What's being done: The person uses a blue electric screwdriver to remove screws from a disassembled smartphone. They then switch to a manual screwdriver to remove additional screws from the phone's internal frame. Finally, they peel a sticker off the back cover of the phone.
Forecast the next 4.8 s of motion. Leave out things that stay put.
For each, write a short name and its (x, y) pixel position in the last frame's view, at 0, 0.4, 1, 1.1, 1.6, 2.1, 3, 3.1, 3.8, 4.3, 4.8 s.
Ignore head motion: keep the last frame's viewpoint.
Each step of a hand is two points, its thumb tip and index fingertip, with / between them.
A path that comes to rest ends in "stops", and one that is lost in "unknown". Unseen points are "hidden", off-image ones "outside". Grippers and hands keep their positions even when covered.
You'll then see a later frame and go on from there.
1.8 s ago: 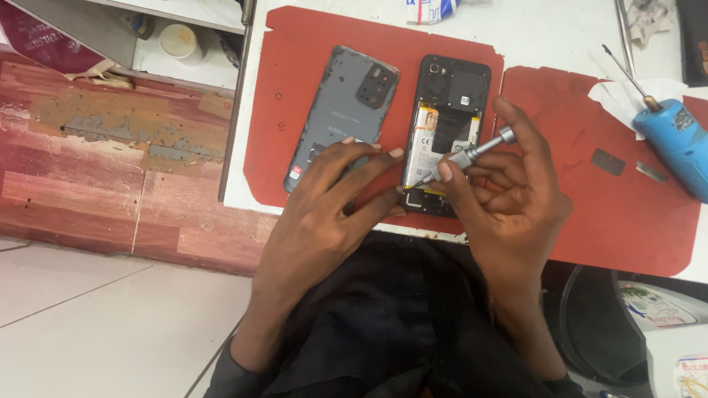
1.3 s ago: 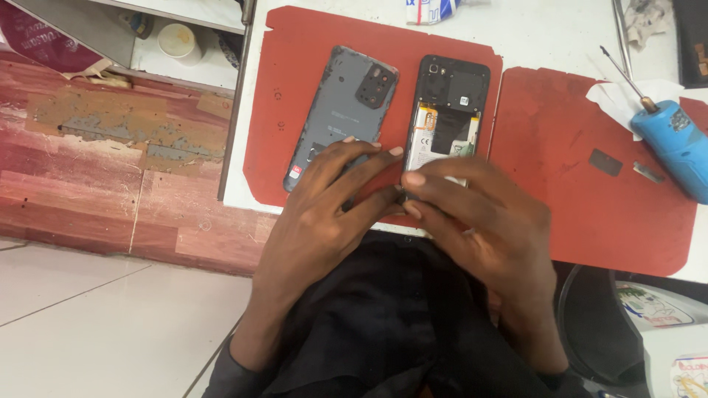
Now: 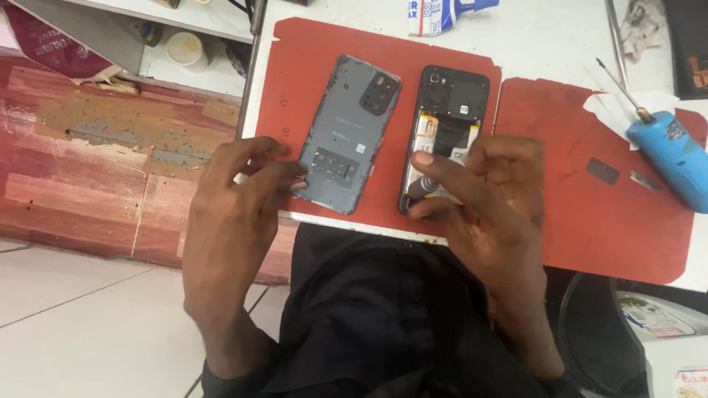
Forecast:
silver manual screwdriver: (424, 186) (444, 180) (504, 179) (542, 161) (609, 143) (607, 146) (551, 136) stops
phone back cover with printed sticker: (348, 134) (348, 134) (360, 131) (359, 131) (396, 107) (401, 97) (456, 173) (474, 188) (495, 267) (443, 214) (446, 223)
left hand: (290, 183)/(298, 167) (306, 187)/(321, 171) (366, 196)/(315, 128) (366, 195)/(320, 129) (385, 173)/(383, 136) (345, 160)/(381, 123) (388, 208)/(388, 164) (405, 229)/(395, 165) (424, 222)/(451, 221) (441, 255)/(439, 256) (378, 161)/(391, 87)
right hand: (443, 188)/(421, 171) (437, 200)/(412, 188) (476, 186)/(543, 130) (516, 167)/(596, 123) (586, 166)/(661, 126) (581, 171)/(660, 132) (641, 138)/(664, 132) (652, 135)/(675, 125) (497, 213)/(518, 199) (516, 206)/(493, 189) (495, 186)/(484, 179)

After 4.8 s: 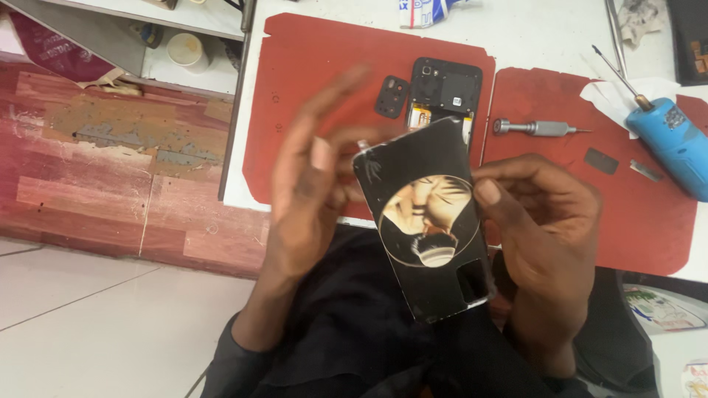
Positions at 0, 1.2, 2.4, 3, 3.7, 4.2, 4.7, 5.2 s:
phone back cover with printed sticker: (426, 219) (413, 205) (410, 200) (417, 199) (393, 203) (377, 198) (379, 184) (366, 169)
thin strip of clear film: hidden hidden hidden (398, 242) (480, 226) hidden hidden hidden
left hand: (351, 159)/(367, 85) (398, 147)/(428, 135) (406, 154)/(417, 127) (390, 143)/(407, 119) (372, 146)/(376, 108) (392, 156)/(374, 91) (410, 163)/(411, 120) (403, 150)/(401, 113)
right hand: (481, 181)/(471, 174) (447, 165)/(454, 149) (423, 194)/(438, 196) (392, 264)/(419, 260) (498, 203)/(515, 207) (431, 218)/(433, 208) (434, 182)/(448, 167) (419, 237)/(441, 225)

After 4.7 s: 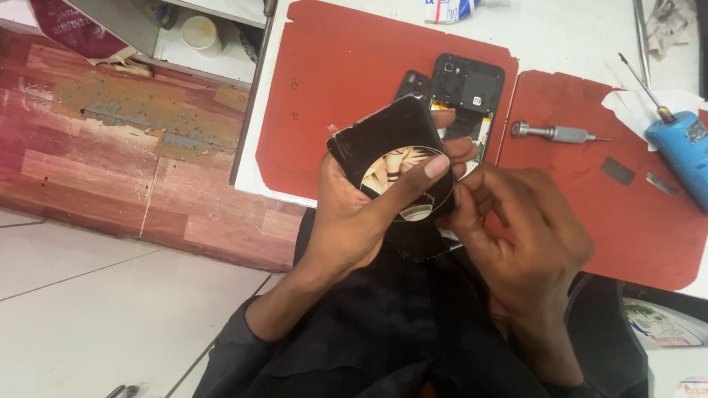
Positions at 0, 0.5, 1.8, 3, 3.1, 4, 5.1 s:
phone back cover with printed sticker: (403, 181) (394, 165) (390, 189) (383, 192) (380, 190) (392, 199) (407, 190)
left hand: (441, 162)/(442, 118) (435, 148)/(434, 110) (426, 167)/(415, 141) (419, 168)/(409, 148) (418, 168)/(404, 148) (431, 185)/(412, 159) (446, 159)/(405, 97)
right hand: (459, 183)/(475, 169) (439, 238)/(463, 228) (439, 181)/(467, 172) (450, 166)/(472, 156) (444, 169)/(465, 162) (464, 185)/(496, 188) (490, 198)/(460, 197)

